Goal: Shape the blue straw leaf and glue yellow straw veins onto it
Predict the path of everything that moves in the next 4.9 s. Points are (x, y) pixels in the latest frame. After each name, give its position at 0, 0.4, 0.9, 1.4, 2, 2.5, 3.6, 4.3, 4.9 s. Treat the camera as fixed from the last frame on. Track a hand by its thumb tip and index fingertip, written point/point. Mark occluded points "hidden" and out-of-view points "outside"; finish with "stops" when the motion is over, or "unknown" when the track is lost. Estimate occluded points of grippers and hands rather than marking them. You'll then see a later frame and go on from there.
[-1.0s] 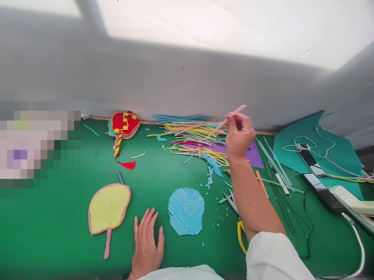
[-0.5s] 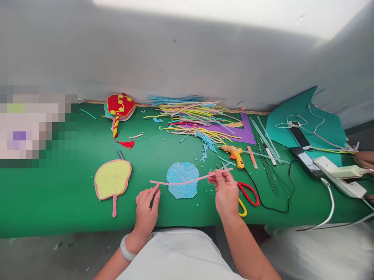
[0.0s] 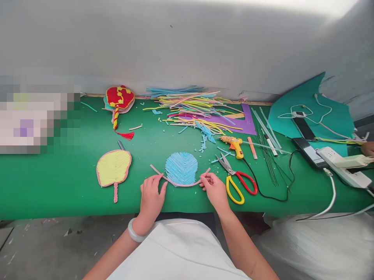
pink pipe cleaner straw: (181, 185) (181, 189) (181, 188) (181, 188) (181, 188) (183, 185) (201, 140) hidden hidden
left hand: (165, 183)/(163, 175) (167, 183)/(167, 182) (168, 183)/(168, 179) (168, 183)/(168, 175) (168, 183)/(168, 175) (165, 183)/(164, 176) (153, 138)/(149, 132) (159, 139)/(157, 131) (158, 139)/(159, 135)
right hand: (201, 175)/(200, 178) (199, 175)/(197, 173) (199, 172)/(199, 164) (199, 171)/(198, 162) (199, 172)/(199, 162) (199, 178)/(197, 176) (220, 145)/(221, 148) (199, 109)/(201, 104) (274, 71)/(276, 72)

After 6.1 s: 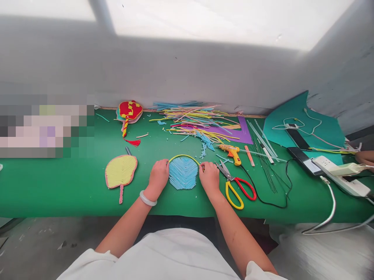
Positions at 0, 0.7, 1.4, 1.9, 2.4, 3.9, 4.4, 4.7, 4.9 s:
left hand: (168, 164)/(170, 163) (166, 168)/(167, 170) stops

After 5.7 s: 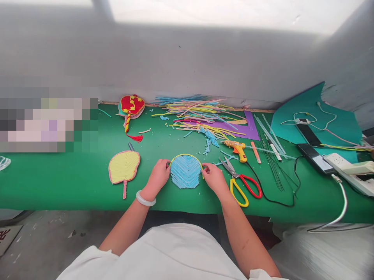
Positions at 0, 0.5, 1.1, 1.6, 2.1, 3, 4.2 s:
yellow pipe cleaner straw: (186, 154) (186, 154) (183, 140) (166, 129) (166, 135) (164, 143) (164, 143)
left hand: (168, 167)/(171, 163) (168, 168)/(171, 161) (162, 151)/(164, 153) (157, 149)/(157, 148) (159, 152)/(155, 147) (185, 161)/(185, 155) (185, 157)/(187, 156)
right hand: (204, 170)/(201, 166) (206, 168)/(203, 161) (206, 149)/(205, 142) (198, 151)/(194, 150) (191, 160)/(191, 154) (188, 164)/(194, 157) (190, 159)/(190, 156)

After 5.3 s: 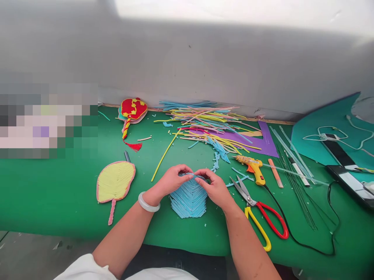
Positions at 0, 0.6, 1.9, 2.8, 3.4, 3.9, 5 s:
left hand: (193, 175)/(193, 175) (193, 175)/(192, 176) (189, 176)/(191, 175) (188, 166)/(188, 167) (209, 199)/(205, 176) (205, 186)/(206, 167) (167, 176)/(168, 165)
right hand: (196, 178)/(194, 175) (195, 179)/(194, 175) (196, 179)/(193, 176) (206, 169)/(203, 171) (211, 167)/(208, 167) (216, 165)/(212, 164) (207, 203)/(218, 181)

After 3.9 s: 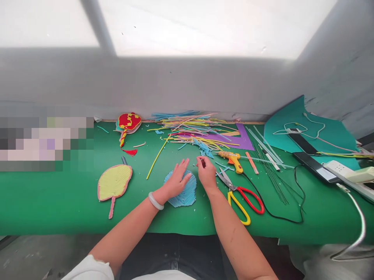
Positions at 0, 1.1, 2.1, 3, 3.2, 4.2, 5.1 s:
yellow pipe cleaner straw: (158, 154) (158, 154) (158, 154) (204, 156) (195, 166) (208, 162) (201, 159)
left hand: (191, 175)/(191, 161) (159, 170)/(160, 161) (150, 171)/(149, 170) (173, 179)/(173, 180) (174, 180)/(174, 178) (175, 179)/(175, 181) (175, 180)/(175, 183)
right hand: (199, 158)/(197, 159) (191, 186)/(198, 167) (184, 180)/(185, 171) (180, 171)/(179, 172) (179, 173)/(179, 174) (180, 174)/(179, 178) (179, 175)/(179, 179)

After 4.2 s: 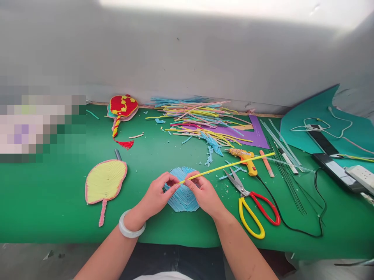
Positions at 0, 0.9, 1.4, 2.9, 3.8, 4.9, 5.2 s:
yellow pipe cleaner straw: (225, 166) (216, 162) (217, 163) (219, 168) (209, 159) (208, 155) (203, 154)
right hand: (186, 179)/(185, 182) (185, 180)/(184, 183) (185, 180)/(185, 183) (179, 189)/(180, 194) (184, 182)/(183, 186) (184, 180)/(184, 184) (207, 183)/(204, 180)

